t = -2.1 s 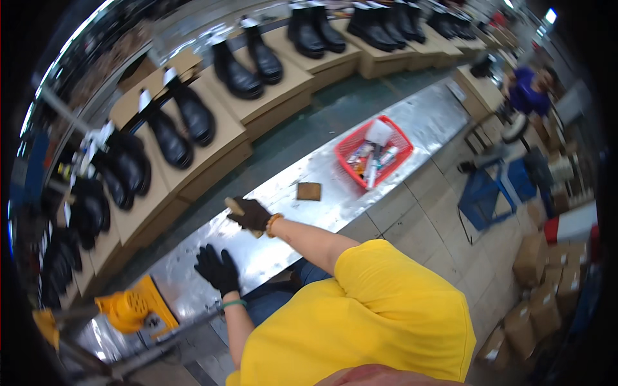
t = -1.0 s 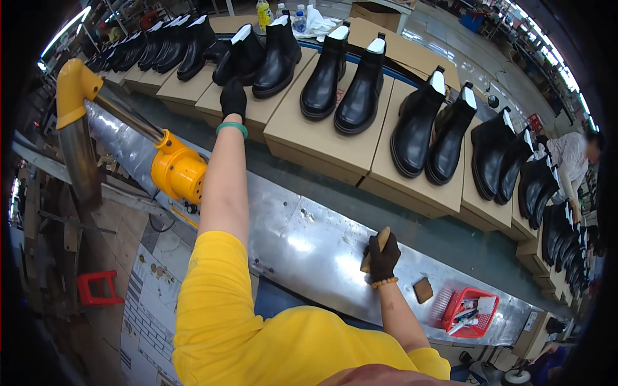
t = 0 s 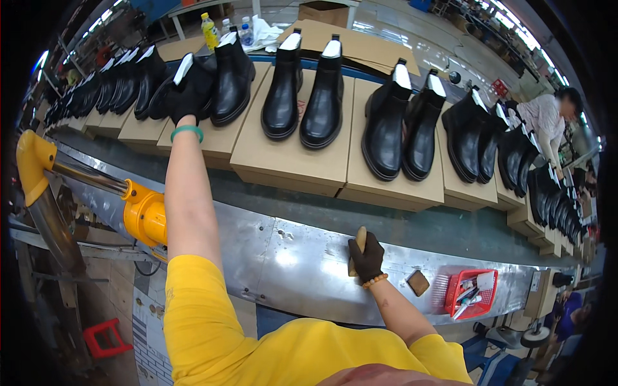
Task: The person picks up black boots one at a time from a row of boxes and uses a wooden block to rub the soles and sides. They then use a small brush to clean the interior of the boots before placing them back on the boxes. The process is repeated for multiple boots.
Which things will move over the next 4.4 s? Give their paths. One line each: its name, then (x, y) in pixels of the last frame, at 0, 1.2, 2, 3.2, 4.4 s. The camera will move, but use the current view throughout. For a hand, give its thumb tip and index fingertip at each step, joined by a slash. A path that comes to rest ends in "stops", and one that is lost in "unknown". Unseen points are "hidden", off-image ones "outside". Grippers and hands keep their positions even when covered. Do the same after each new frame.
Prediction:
black leather ankle boot: (193, 85) (285, 367) (315, 320) (127, 311) (109, 314)
flat wooden rubbing stick: (357, 251) (350, 292) (369, 304) (344, 294) (340, 290)
left hand: (193, 77)/(178, 78) (284, 313)/(276, 290) (288, 299)/(272, 256) (113, 283)/(109, 270) (120, 291)/(92, 283)
right hand: (350, 242)/(359, 235) (328, 299)/(325, 262) (343, 314)/(352, 286) (328, 289)/(328, 278) (327, 282)/(325, 272)

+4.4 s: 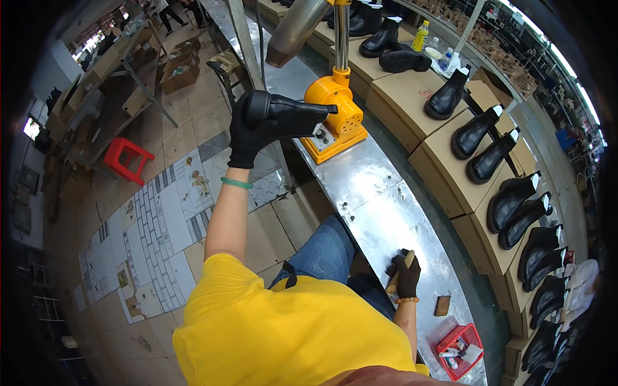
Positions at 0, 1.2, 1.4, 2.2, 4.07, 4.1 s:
black leather ankle boot: (280, 116) (406, 236) (406, 249) (408, 266) (420, 265) (420, 264)
flat wooden rubbing stick: (400, 272) (432, 286) (449, 283) (469, 254) (481, 238) (481, 237)
left hand: (275, 120)/(250, 93) (401, 191)/(423, 194) (409, 207)/(422, 207) (427, 223)/(436, 224) (445, 229)/(449, 232) (444, 229)/(449, 232)
right hand: (399, 258)/(401, 252) (429, 276)/(432, 275) (460, 272)/(449, 270) (496, 240)/(480, 248) (497, 230)/(484, 229) (497, 229)/(484, 229)

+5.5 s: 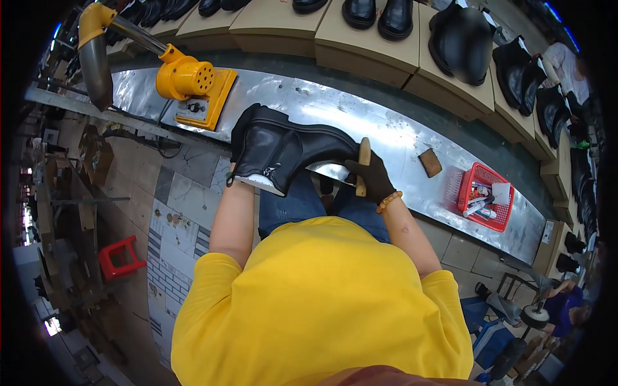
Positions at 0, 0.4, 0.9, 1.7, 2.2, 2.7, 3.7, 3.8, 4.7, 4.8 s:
black leather ankle boot: (287, 150) (303, 141) (316, 130) (317, 131) (319, 129) (316, 132) (314, 116) (311, 105) (297, 107) (297, 105)
flat wooden rubbing stick: (363, 167) (387, 152) (402, 144) (407, 140) (397, 130) (393, 128) (379, 147) (373, 154) (330, 157) (345, 154)
left hand: (259, 118)/(272, 115) (265, 112)/(268, 97) (272, 113)/(282, 102) (249, 113)/(276, 104) (307, 156)/(302, 127) (306, 161)/(302, 133) (249, 116)/(292, 109) (245, 113)/(286, 104) (309, 113)/(284, 97) (307, 108)/(283, 95)
right hand: (346, 163)/(352, 158) (372, 146)/(375, 139) (383, 134)/(388, 124) (391, 129)/(389, 115) (374, 121)/(380, 104) (371, 118)/(376, 111) (368, 132)/(363, 130) (361, 139)/(359, 138) (319, 165)/(322, 154) (332, 159)/(338, 148)

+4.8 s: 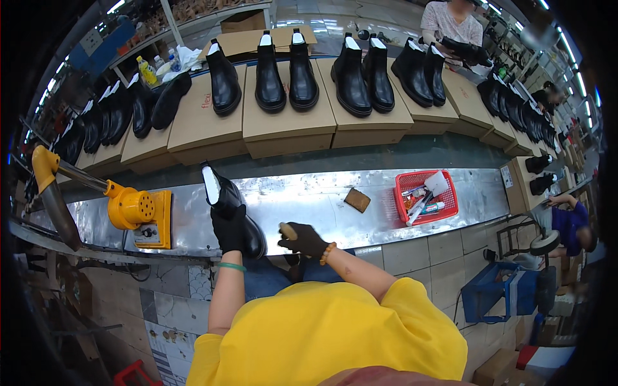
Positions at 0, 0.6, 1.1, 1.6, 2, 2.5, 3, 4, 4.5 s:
black leather ankle boot: (232, 207) (202, 209) (193, 107) (194, 103) (206, 82) (208, 93) stops
black leather ankle boot: (171, 100) (171, 100) (171, 100) (171, 100) (171, 100) (176, 103) (159, 126) (226, 219) (205, 227)
flat wooden rubbing stick: (290, 234) (342, 231) (345, 229) (345, 232) (347, 232) (347, 233) (344, 231) (289, 192) (293, 211)
left hand: (242, 207)/(218, 202) (190, 209)/(202, 202) (202, 107)/(179, 102) (207, 135)/(191, 130) (214, 105)/(206, 102) (176, 112)/(165, 108) (152, 131)/(141, 130) (234, 235)/(237, 205) (205, 219)/(183, 196)
right hand: (280, 243)/(281, 231) (329, 231)/(336, 223) (332, 232)/(340, 222) (331, 234)/(339, 224) (333, 235)/(342, 227) (332, 237)/(341, 229) (330, 234)/(338, 226) (271, 190)/(275, 179) (275, 211)/(279, 197)

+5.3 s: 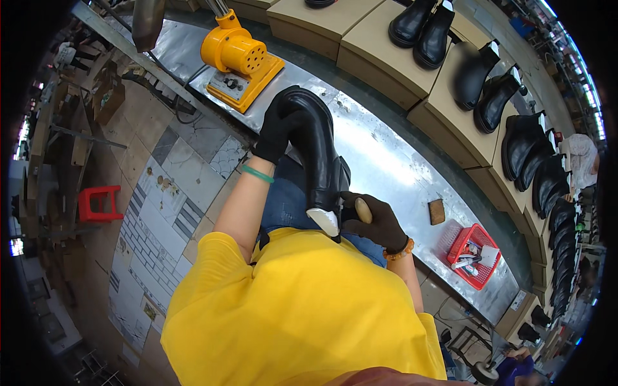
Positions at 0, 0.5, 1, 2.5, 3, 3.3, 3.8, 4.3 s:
black leather ankle boot: (317, 154) (326, 148) (359, 148) (360, 155) (362, 151) (361, 153) (350, 128) (331, 117)
flat wooden rubbing stick: (364, 211) (370, 202) hidden (414, 194) (411, 173) (412, 171) (396, 146) (391, 169)
left hand: (304, 114)/(298, 92) (302, 104)/(306, 84) (381, 116)/(365, 83) (308, 97)/(312, 89) (340, 142)/(351, 136) (318, 136)/(326, 124) (338, 159)/(340, 138) (325, 123)/(323, 116)
right hand: (347, 226)/(347, 201) (372, 187)/(364, 172) (361, 176)/(351, 168) (404, 188)/(422, 151) (396, 162)/(417, 131) (403, 157)/(419, 130) (390, 120)/(394, 115) (388, 146)/(387, 139)

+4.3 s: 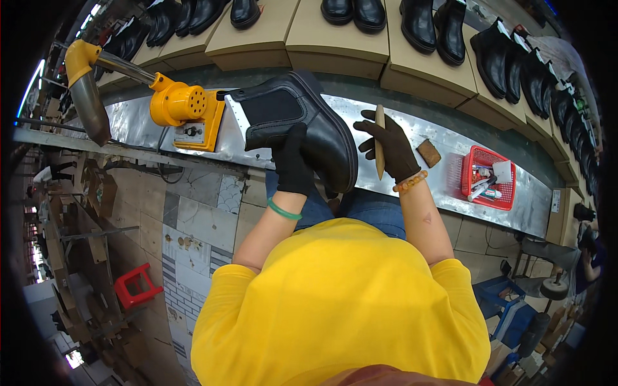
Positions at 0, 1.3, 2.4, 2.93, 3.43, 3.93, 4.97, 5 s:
black leather ankle boot: (297, 124) (133, 175) (160, 175) (306, 140) (312, 144) stops
flat wooden rubbing stick: (380, 142) (383, 157) (384, 156) (398, 140) (361, 115) (348, 103) (357, 109) (356, 108)
left hand: (298, 129)/(293, 122) (129, 172)/(125, 178) (156, 173)/(154, 171) (301, 145)/(304, 140) (315, 151)/(316, 149) (323, 149)/(323, 151) stops
right hand: (365, 122)/(363, 115) (371, 140)/(370, 141) (377, 134)/(373, 133) (387, 136)/(389, 131) (365, 86)/(359, 99) (330, 91)/(335, 100) (359, 81)/(354, 96) (357, 80)/(353, 95)

